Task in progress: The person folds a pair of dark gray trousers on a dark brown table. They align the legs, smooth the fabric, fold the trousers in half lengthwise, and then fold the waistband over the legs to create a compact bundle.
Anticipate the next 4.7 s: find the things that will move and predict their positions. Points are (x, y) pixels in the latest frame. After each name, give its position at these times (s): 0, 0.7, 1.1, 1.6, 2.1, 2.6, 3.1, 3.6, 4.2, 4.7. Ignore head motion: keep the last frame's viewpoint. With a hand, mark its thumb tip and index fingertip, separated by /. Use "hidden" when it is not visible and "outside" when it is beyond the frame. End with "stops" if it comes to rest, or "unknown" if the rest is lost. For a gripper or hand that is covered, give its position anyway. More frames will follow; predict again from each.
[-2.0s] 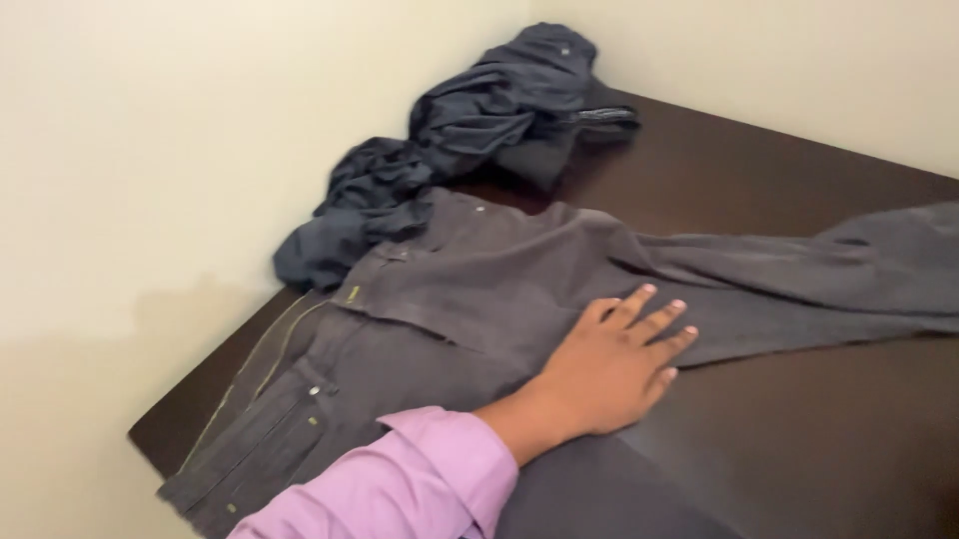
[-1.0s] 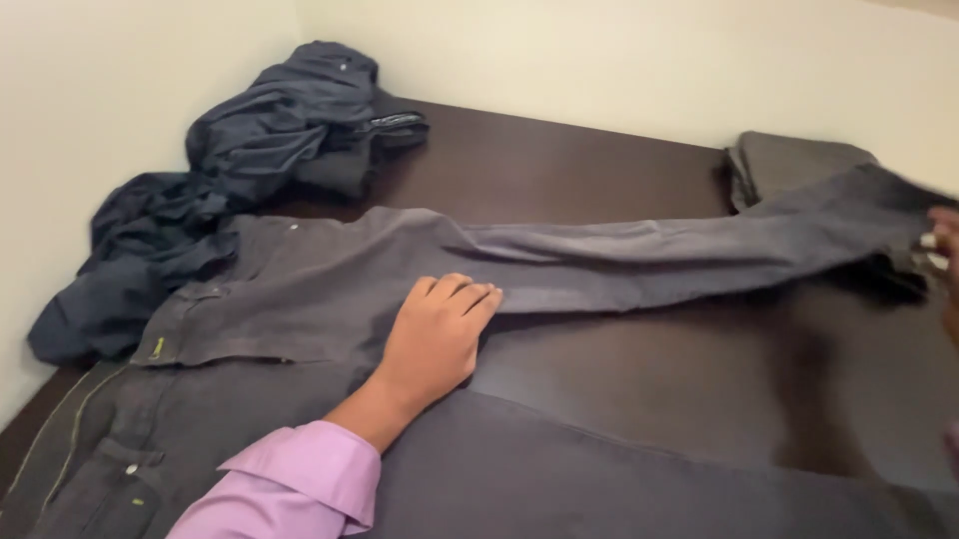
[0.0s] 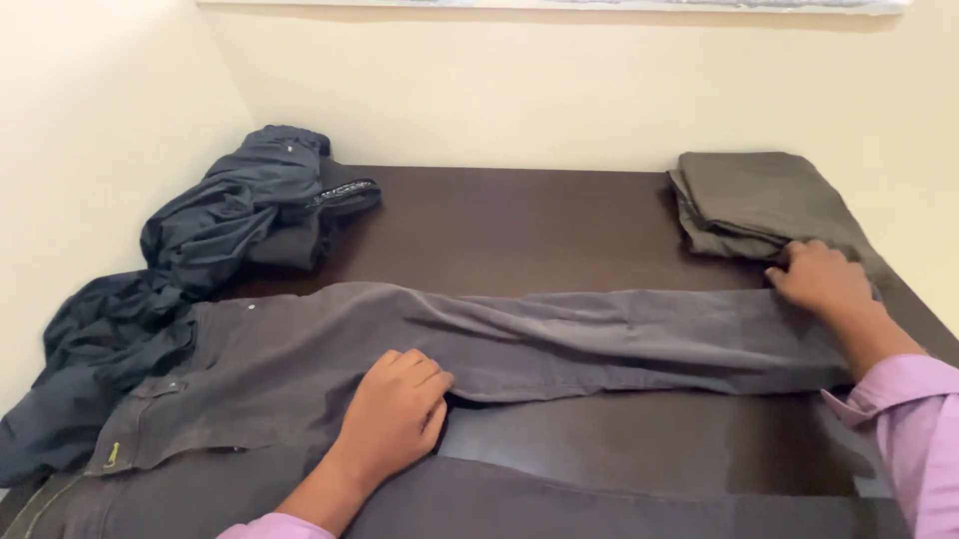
dark gray trousers: (472, 377) (489, 382) (493, 381) (528, 381) (566, 386) (538, 372) (547, 367) (563, 366) (539, 392) (546, 400)
left hand: (441, 402)/(449, 387) (442, 402)/(455, 379) (474, 340)/(469, 336) (681, 300)/(673, 286) (946, 301)/(939, 282) outside outside outside (952, 301)/(958, 277) (934, 352)/(901, 321)
right hand: (769, 275)/(789, 255) (947, 345)/(947, 336) (876, 340)/(890, 313) (945, 320)/outside outside outside outside outside outside outside

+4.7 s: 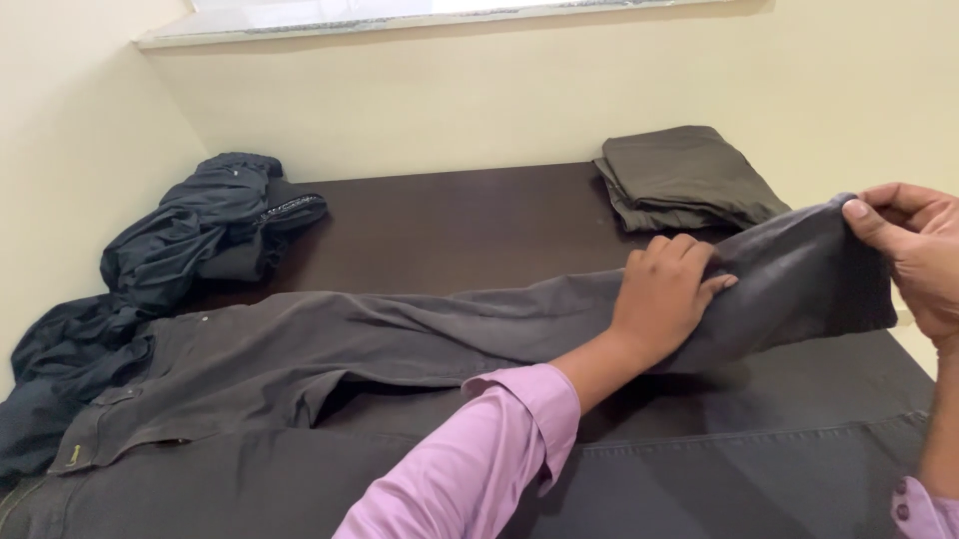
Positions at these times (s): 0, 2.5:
left hand: (734, 282)/(712, 259) (477, 272)/(480, 269)

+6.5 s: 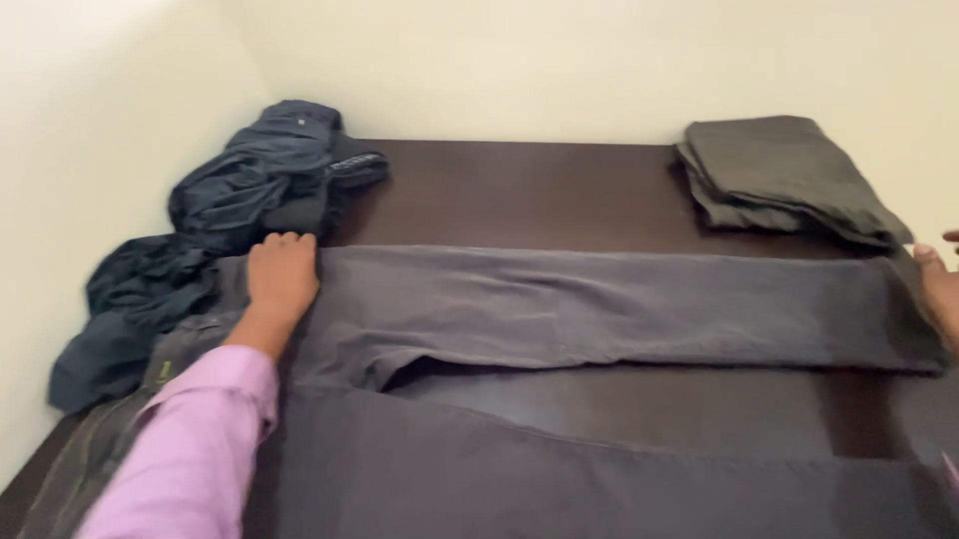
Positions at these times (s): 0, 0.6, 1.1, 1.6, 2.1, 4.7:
dark gray trousers: (487, 341) (488, 330) (472, 336) (483, 354) (465, 345) (483, 343)
left hand: (305, 259)/(305, 251) (355, 364)/(347, 344) (363, 374)/(353, 360) (345, 385)/(363, 374) (498, 362)/(506, 357) (515, 354)/(516, 350)
right hand: (927, 255)/(949, 244) (945, 321)/(936, 337) unknown

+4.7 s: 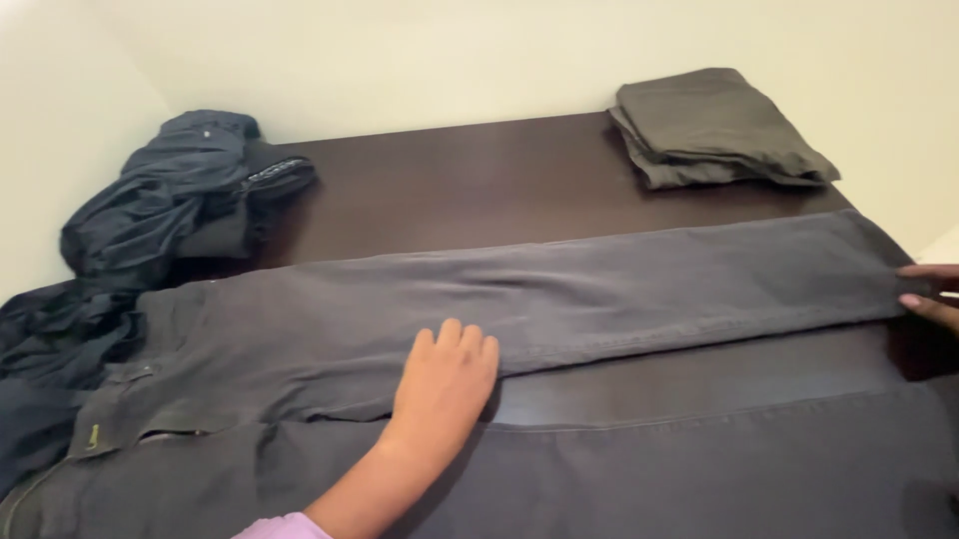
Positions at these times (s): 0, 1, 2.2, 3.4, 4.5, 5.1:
dark gray trousers: (442, 356) (435, 377) (444, 371) (432, 367) (436, 345) (439, 347)
left hand: (475, 371)/(475, 367) (491, 354)/(473, 329) (370, 273)/(362, 265) (365, 252)/(371, 244) (597, 281)/(594, 264) (629, 299)/(622, 279)

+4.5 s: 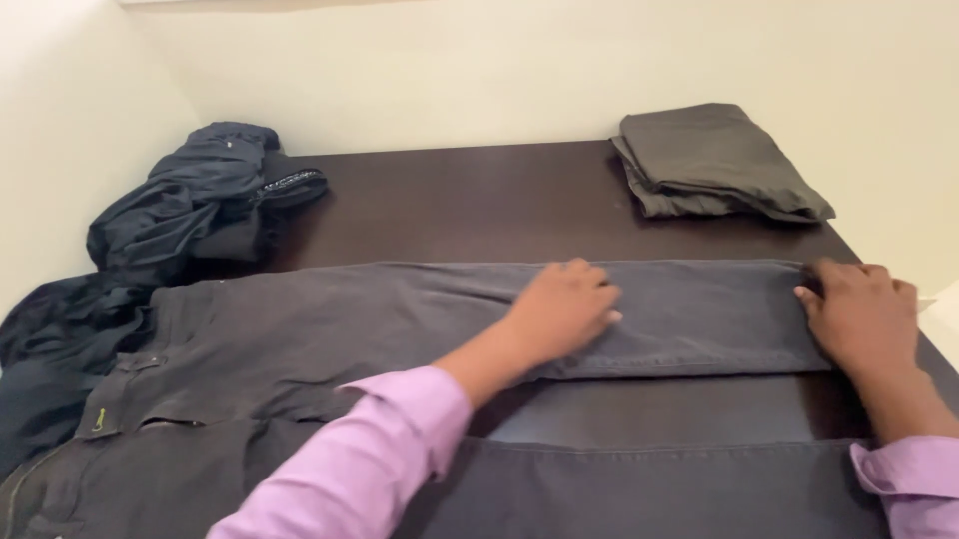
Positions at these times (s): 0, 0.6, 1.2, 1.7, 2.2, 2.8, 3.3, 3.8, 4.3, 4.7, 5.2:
left hand: (601, 316)/(599, 300) (632, 336)/(626, 315) (597, 325)/(599, 320) (636, 306)/(640, 289) (623, 276)/(633, 266) (652, 294)/(650, 292) (656, 319)/(652, 276) (656, 322)/(654, 278) (659, 322)/(654, 279) (660, 321)/(655, 279) (551, 399)/(567, 358)
right hand: (804, 291)/(824, 272) (822, 290)/(825, 292) (840, 303)/(833, 300) (785, 305)/(796, 273) (795, 300)/(811, 265) (724, 312)/(723, 272) (843, 309)/(870, 286) (898, 343)/(905, 347) (917, 342)/(914, 340) (907, 325)/(922, 340) (889, 328)/(903, 337)

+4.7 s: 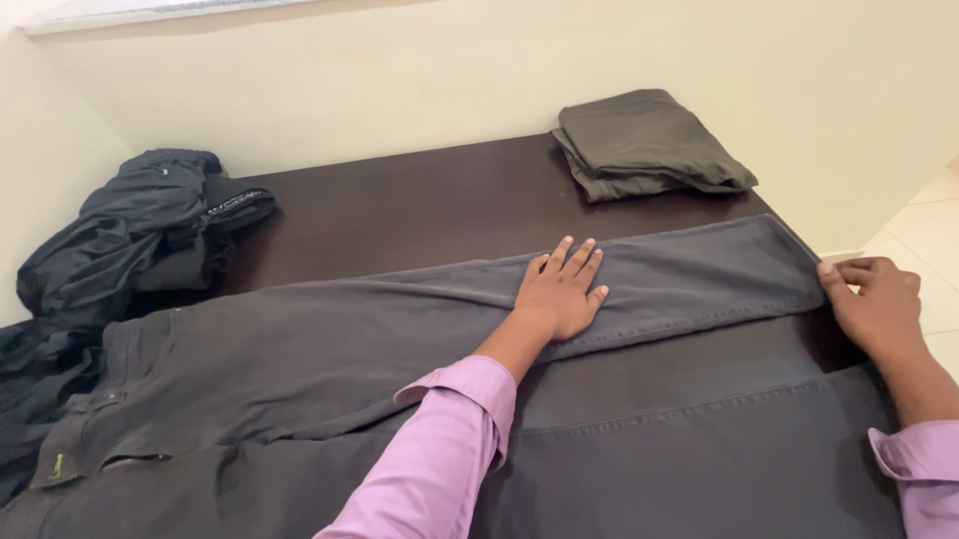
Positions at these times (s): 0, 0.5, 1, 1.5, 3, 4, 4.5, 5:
dark gray trousers: (408, 371) (408, 373) (383, 379) (373, 379) (364, 377) (367, 384) (373, 388) (382, 387)
left hand: (604, 289)/(596, 250) (505, 376)/(517, 335) (446, 365)/(448, 361) (432, 361)/(441, 355) (434, 364)/(429, 354) (428, 370)/(421, 356) (431, 376)/(430, 369) (443, 361)/(447, 349)
right hand: (823, 266)/(838, 278) (809, 271)/(822, 277) (673, 298)/(681, 283) (533, 346)/(535, 335) (464, 365)/(470, 354) (468, 368)/(474, 359) (519, 322)/(506, 299) (570, 288)/(570, 247)

